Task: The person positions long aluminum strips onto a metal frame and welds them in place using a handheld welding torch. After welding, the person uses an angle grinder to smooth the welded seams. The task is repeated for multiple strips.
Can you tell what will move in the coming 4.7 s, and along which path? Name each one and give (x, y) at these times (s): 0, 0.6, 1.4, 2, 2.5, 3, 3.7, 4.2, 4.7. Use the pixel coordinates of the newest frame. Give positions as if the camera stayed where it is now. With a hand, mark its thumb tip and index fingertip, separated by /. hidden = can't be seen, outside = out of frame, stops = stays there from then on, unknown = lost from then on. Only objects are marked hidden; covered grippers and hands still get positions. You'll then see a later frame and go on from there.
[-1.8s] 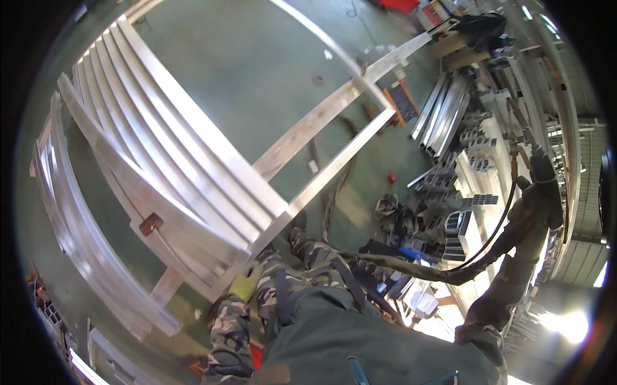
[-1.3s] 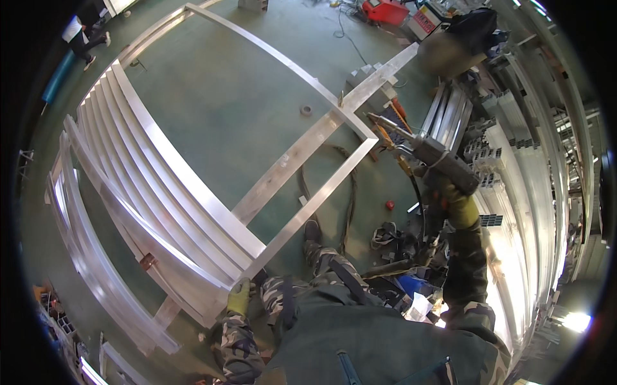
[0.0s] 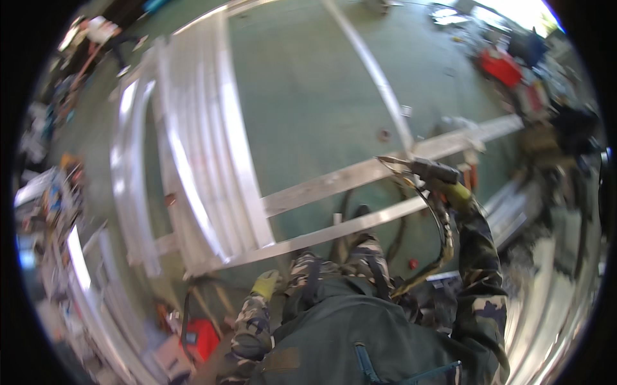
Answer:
handheld welding torch: (431, 171) (377, 170) (393, 151) stops
long aluminum strip: (178, 168) (178, 168) (176, 153) (172, 161) (180, 133) (186, 140) (192, 143) (194, 144) (198, 139)
left hand: (278, 271)/(280, 273) (299, 297)/(299, 297) (227, 244)/(203, 254) (229, 236)/(210, 244) (241, 237)/(245, 234) (256, 264)/(250, 277) (258, 267)/(253, 270) (251, 261)/(230, 248) (243, 255)/(228, 235)
right hand: (436, 184)/(431, 184) (382, 171)/(377, 174) (389, 183)/(396, 177) (232, 198)/(238, 196) (216, 181)/(227, 187) (223, 199)/(232, 212) (224, 197)/(229, 201) (218, 202)/(217, 200) (232, 190)/(216, 199)

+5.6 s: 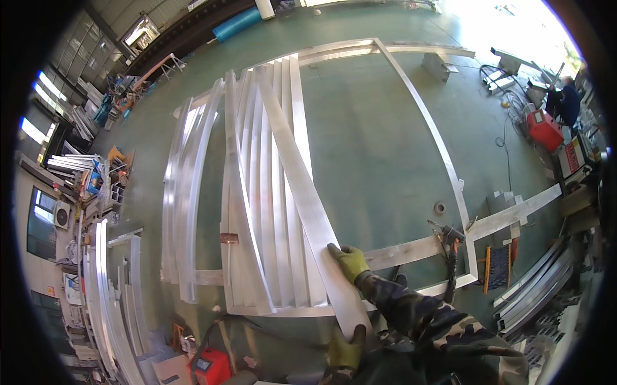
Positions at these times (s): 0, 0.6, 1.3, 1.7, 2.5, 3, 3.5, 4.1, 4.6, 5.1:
long aluminum strip: (300, 183) (328, 169) (329, 170) (341, 196) (340, 251) (341, 260) (341, 266) stops
left hand: (361, 329)/(344, 323) (358, 302)/(344, 293) (357, 294)/(340, 286) (355, 293)/(346, 293) (342, 287)/(333, 289) stops
right hand: (331, 245)/(333, 252) (343, 227)/(348, 234) (343, 228)/(347, 233) (349, 238)/(356, 233) (352, 289)/(354, 288) (348, 295)/(350, 299) stops

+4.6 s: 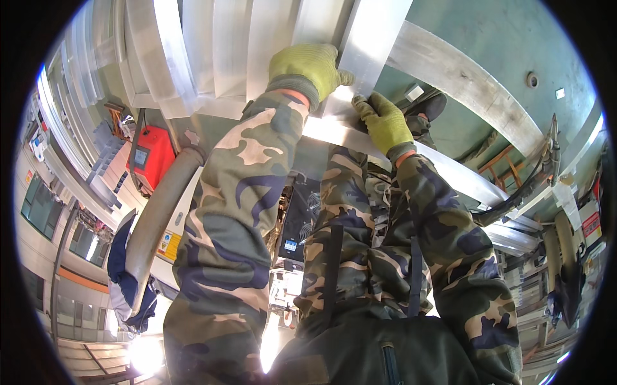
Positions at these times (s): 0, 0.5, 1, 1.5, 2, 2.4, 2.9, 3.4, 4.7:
long aluminum strip: (373, 38) (371, 44) (371, 47) (372, 45) (372, 45) (371, 41) (363, 39) (359, 45) (328, 28)
left hand: (351, 81)/(324, 64) (352, 79)/(324, 65) (355, 82)/(324, 64) (356, 83)/(325, 62) (357, 83)/(326, 65) (352, 82)/(324, 66) (347, 83)/(317, 69) (345, 79)/(316, 67) (315, 82)/(289, 71)
right hand: (357, 101)/(360, 101) (357, 102)/(357, 104) (358, 101)/(358, 102) (359, 99)/(359, 100) (359, 99)/(358, 100) (355, 100)/(354, 98) (352, 101)/(355, 103) (356, 96)/(352, 98) (540, 172)/(534, 164)

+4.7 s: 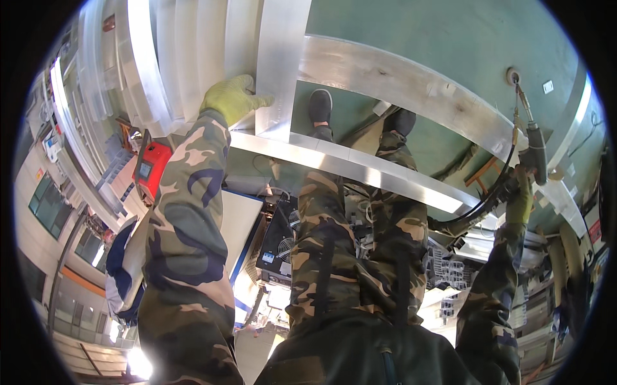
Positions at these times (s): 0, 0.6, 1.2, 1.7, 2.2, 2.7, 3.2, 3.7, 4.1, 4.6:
handheld welding torch: (535, 146) (513, 104) (503, 141) (292, 133) (278, 136) (275, 137) (279, 135) (283, 135) (287, 135) (289, 136)
long aluminum strip: (281, 53) (285, 60) (293, 55) (285, 57) (276, 64) (272, 68) (272, 69) (269, 75) stops
left hand: (270, 101)/(252, 93) (273, 97)/(259, 86) (285, 94)/(268, 80) (278, 97)/(261, 82) (274, 99)/(255, 83) (271, 99)/(251, 82) (270, 98)/(251, 82) (272, 100)/(254, 85) stops
right hand: (525, 173)/(519, 166) (516, 146)/(509, 126) (510, 181)/(506, 152) (329, 152)/(330, 132) (315, 153)/(314, 133) stops

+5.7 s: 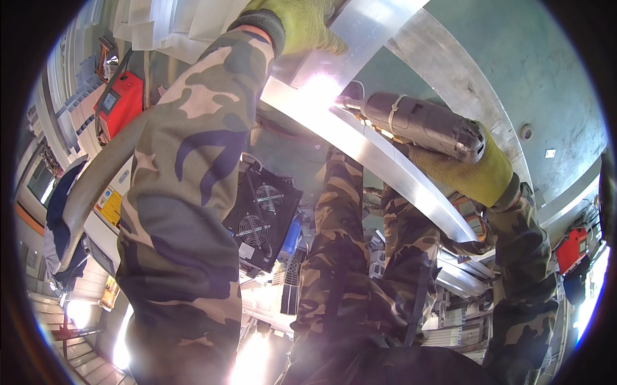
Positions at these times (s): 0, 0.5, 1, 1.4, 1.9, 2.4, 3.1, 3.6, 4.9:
handheld welding torch: (416, 122) (426, 116) (415, 105) (416, 100) (411, 101) (409, 103) (408, 105) (413, 109) (408, 117)
left hand: (345, 44)/(317, 25) (351, 40)/(325, 24) (308, 1)/(306, 10) (357, 117)/(383, 134) (361, 110)/(381, 129) (362, 113)/(380, 129) (362, 111)/(379, 129) (367, 113)/(381, 132) (363, 116)/(377, 132)
right hand: (418, 158)/(417, 134) (424, 153)/(422, 127) (412, 144)/(409, 119) (413, 138)/(409, 114) (406, 139)/(398, 113) (404, 139)/(395, 115) (400, 141)/(393, 120) (407, 143)/(398, 123) (407, 153)/(402, 123)

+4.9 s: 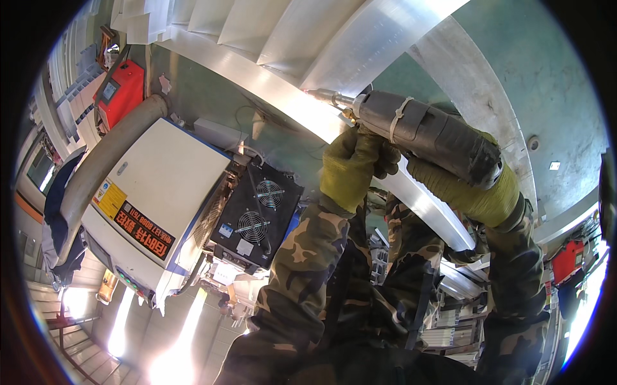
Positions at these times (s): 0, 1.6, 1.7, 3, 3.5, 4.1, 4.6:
handheld welding torch: (420, 131) (419, 147) (419, 147) (417, 147) (422, 150) (424, 144) (432, 139)

